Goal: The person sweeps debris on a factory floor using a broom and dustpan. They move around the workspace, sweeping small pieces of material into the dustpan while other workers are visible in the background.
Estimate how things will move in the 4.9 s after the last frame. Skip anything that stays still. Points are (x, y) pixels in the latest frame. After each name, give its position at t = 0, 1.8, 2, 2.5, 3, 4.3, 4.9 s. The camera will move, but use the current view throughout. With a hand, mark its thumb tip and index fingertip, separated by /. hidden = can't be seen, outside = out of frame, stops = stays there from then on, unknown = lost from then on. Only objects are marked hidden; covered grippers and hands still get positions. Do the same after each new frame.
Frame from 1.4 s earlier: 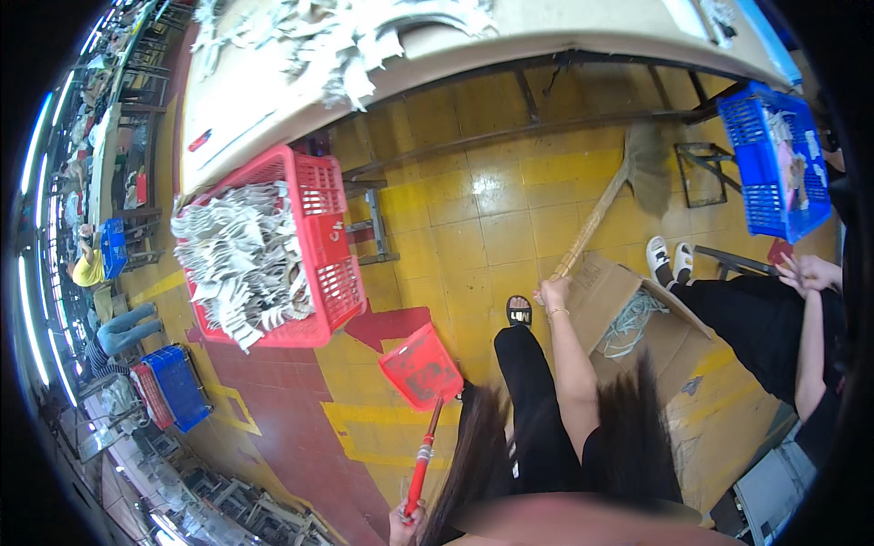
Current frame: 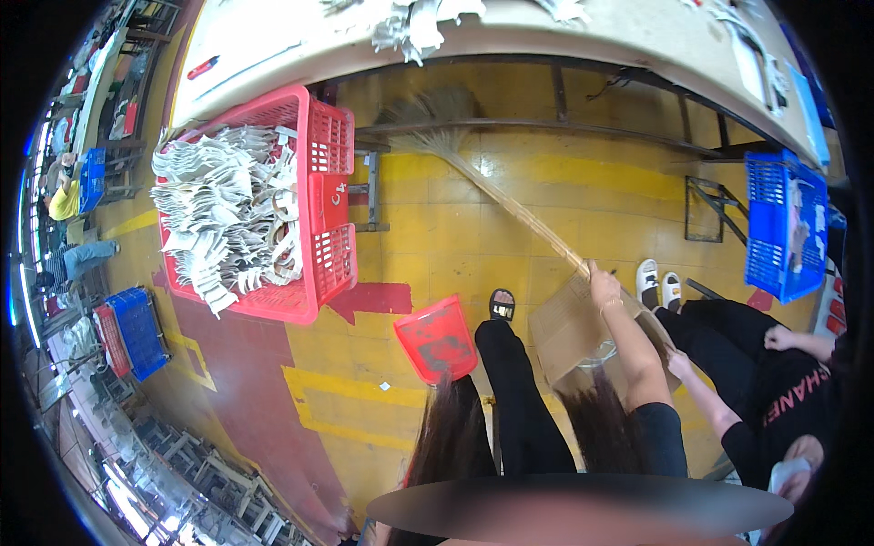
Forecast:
straw broom: (492, 191) (512, 209) (511, 254) (525, 397) (650, 341) (334, 422) (425, 463)
red long-handled dustpan: (438, 349) (421, 391) (413, 392) (379, 420) (360, 455) (253, 440) (229, 400)
left hand: (404, 491)/(403, 481) (389, 512)/(397, 510) (384, 507)/(389, 506) (349, 491)/(359, 498) (369, 522)/(379, 525) (261, 472)/(264, 473) (225, 449)/(231, 450)
right hand: (594, 278)/(591, 269) (535, 329)/(546, 306) (564, 380)/(571, 357) (613, 501)/(618, 486) (633, 363)/(639, 370) (393, 496)/(396, 492) (422, 494)/(424, 497)

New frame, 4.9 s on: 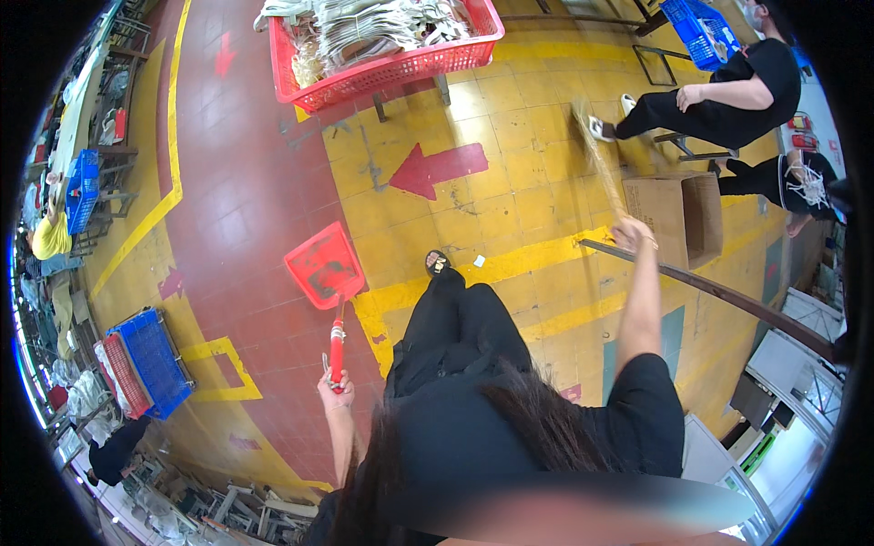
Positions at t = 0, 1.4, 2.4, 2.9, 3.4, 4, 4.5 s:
straw broom: (604, 171) (513, 352) (287, 232) (262, 243) (252, 166) (273, 149) (294, 134)
red long-handled dustpan: (329, 276) (262, 347) (223, 315) (224, 308) (216, 319) (193, 279) (167, 238)
left hand: (327, 367)/(336, 367) (256, 393)/(262, 394) (220, 368)/(225, 369) (222, 370)/(227, 371) (214, 369)/(216, 372) (187, 327)/(192, 330) (155, 275)/(160, 277)
right hand: (613, 228)/(617, 228) (490, 347)/(495, 351) (307, 328)/(312, 326) (251, 257)/(254, 259) (286, 254)/(290, 250) (440, 269)/(440, 269) (296, 199)/(297, 196)

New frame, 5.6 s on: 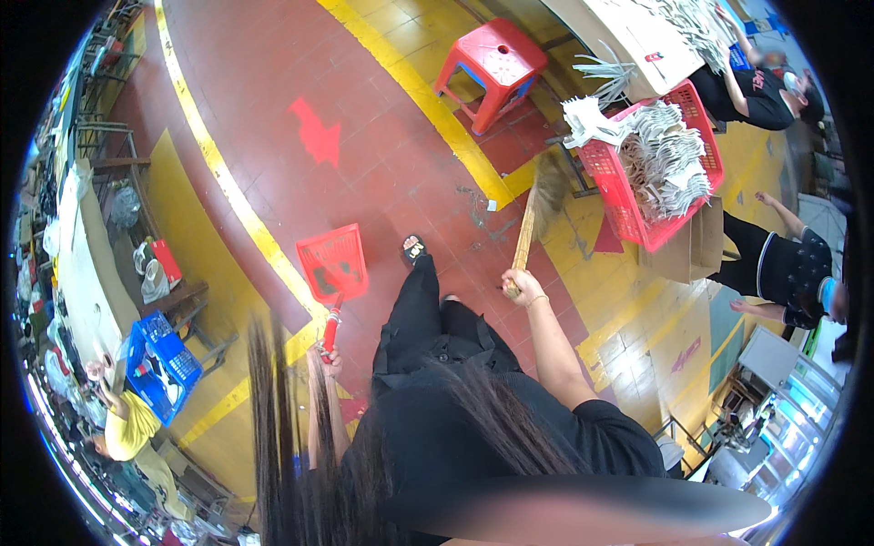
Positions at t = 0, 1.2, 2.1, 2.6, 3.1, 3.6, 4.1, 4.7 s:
straw broom: (530, 221) (519, 283) (337, 145) (406, 191) (358, 187) (319, 68) (367, 14) outside
red long-handled dustpan: (335, 273) (290, 284) (242, 190) (251, 186) (248, 201) (246, 178) (255, 111) (275, 22)
left hand: (319, 339)/(327, 339) (263, 331)/(269, 334) (204, 266)/(208, 270) (211, 249)/(215, 253) (204, 255)/(208, 262) (206, 228)/(211, 234) (214, 154)/(218, 160) (230, 55)/(235, 58)
right hand: (505, 275)/(510, 272) (515, 395)/(528, 383) (305, 189)/(310, 190) (378, 326)/(393, 317) (315, 215)/(321, 218) (313, 134)/(321, 131) (345, 51)/(352, 53) (343, 8)/(358, 9)

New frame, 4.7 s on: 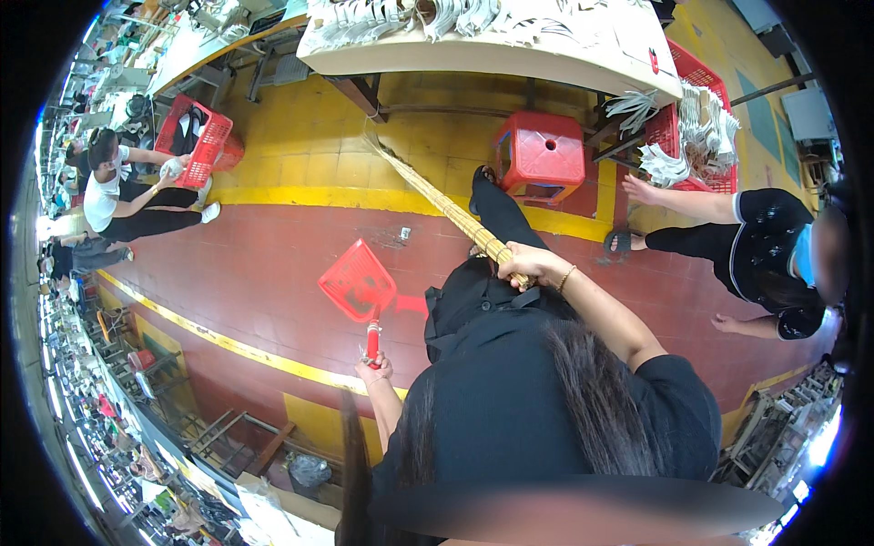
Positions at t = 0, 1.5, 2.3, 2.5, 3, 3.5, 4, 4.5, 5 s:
straw broom: (444, 203) (598, 189) (562, 199) (516, 184) (435, 169) (424, 183) (460, 203) (553, 200) (380, 203)
red long-handled dustpan: (361, 289) (366, 298) (386, 303) (397, 309) (380, 314) (370, 321) (374, 303) (352, 279) (369, 334)
left hand: (361, 349)/(372, 349) (350, 344)/(359, 347) (393, 388)/(400, 382) (391, 396)/(399, 389) (373, 370)/(379, 367) (372, 362)/(382, 361) (360, 366)/(373, 367) (345, 374)/(361, 372) (365, 396)/(374, 398)
right hand: (501, 277)/(503, 261) (584, 258)/(589, 253) (530, 238)/(539, 240) (469, 220)/(473, 220) (419, 206)/(433, 196) (464, 281)/(469, 266) (549, 314)/(548, 298) (530, 226)/(535, 228) (392, 264)/(396, 261)

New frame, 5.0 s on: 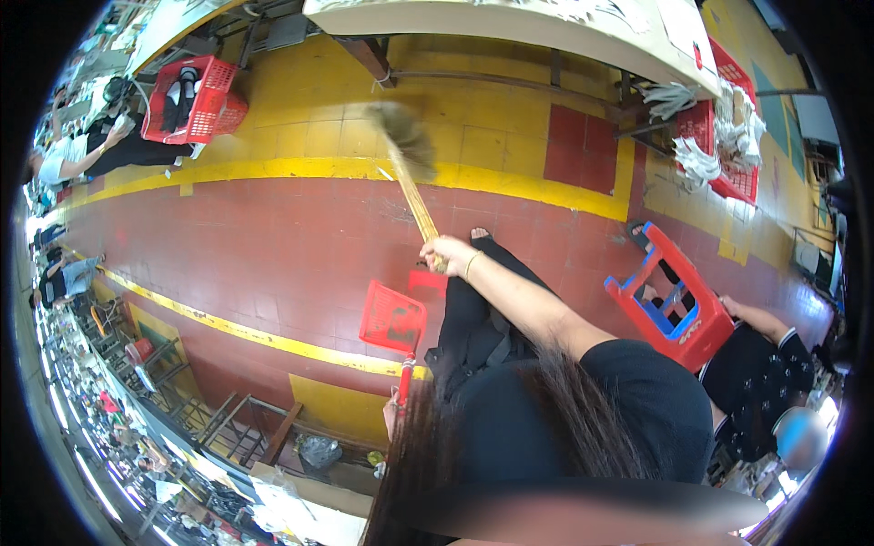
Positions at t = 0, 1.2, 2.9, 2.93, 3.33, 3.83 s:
straw broom: (408, 184) (394, 208) (216, 259) (212, 260) (189, 203) (249, 75)
red long-handled dustpan: (396, 326) (307, 353) (287, 356) (289, 357) (278, 339) (218, 260)
left hand: (395, 393)/(405, 395) (329, 393)/(333, 393) (312, 406)/(318, 408) (314, 407)/(321, 410) (295, 380)/(297, 381) (231, 327)/(234, 321)
right hand: (424, 253)/(428, 250) (386, 257)/(386, 257) (229, 291)/(231, 289) (223, 288)/(224, 286) (218, 217)/(221, 213) (265, 107)/(267, 104)

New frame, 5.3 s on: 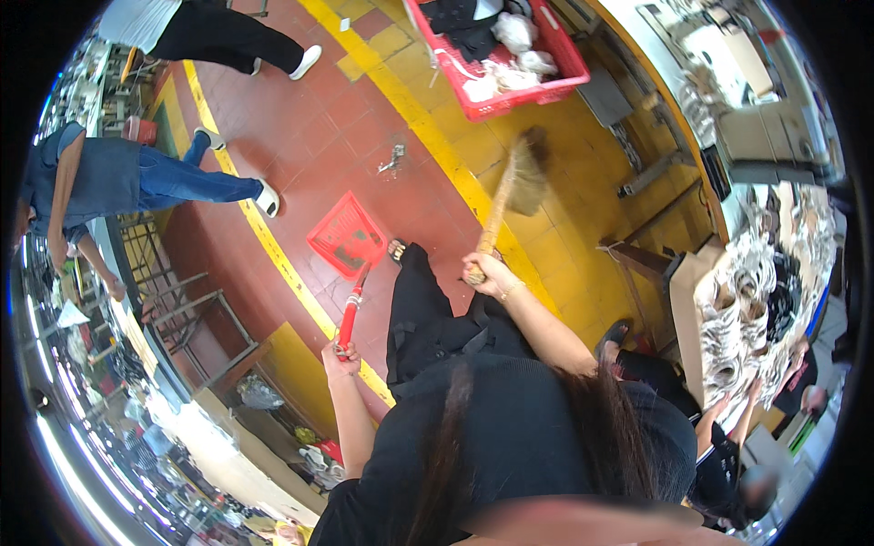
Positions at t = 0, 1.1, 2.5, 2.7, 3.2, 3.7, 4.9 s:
straw broom: (503, 198) (314, 197) (375, 113) (321, 39) outside outside (362, 5)
red long-handled dustpan: (351, 243) (273, 224) (231, 81) (228, 53) (217, 43) (225, 33) outside
left hand: (334, 333)/(342, 334) (262, 284)/(264, 291) (205, 126)/(208, 127) (196, 98)/(198, 99) (182, 82)/(183, 84) (189, 57)/(187, 60) outside
right hand: (466, 257)/(474, 257) (318, 201)/(323, 204) (356, 96)/(357, 98) (294, 44)/(295, 46) outside (258, 20)/(270, 16) (289, 32)/(300, 36)

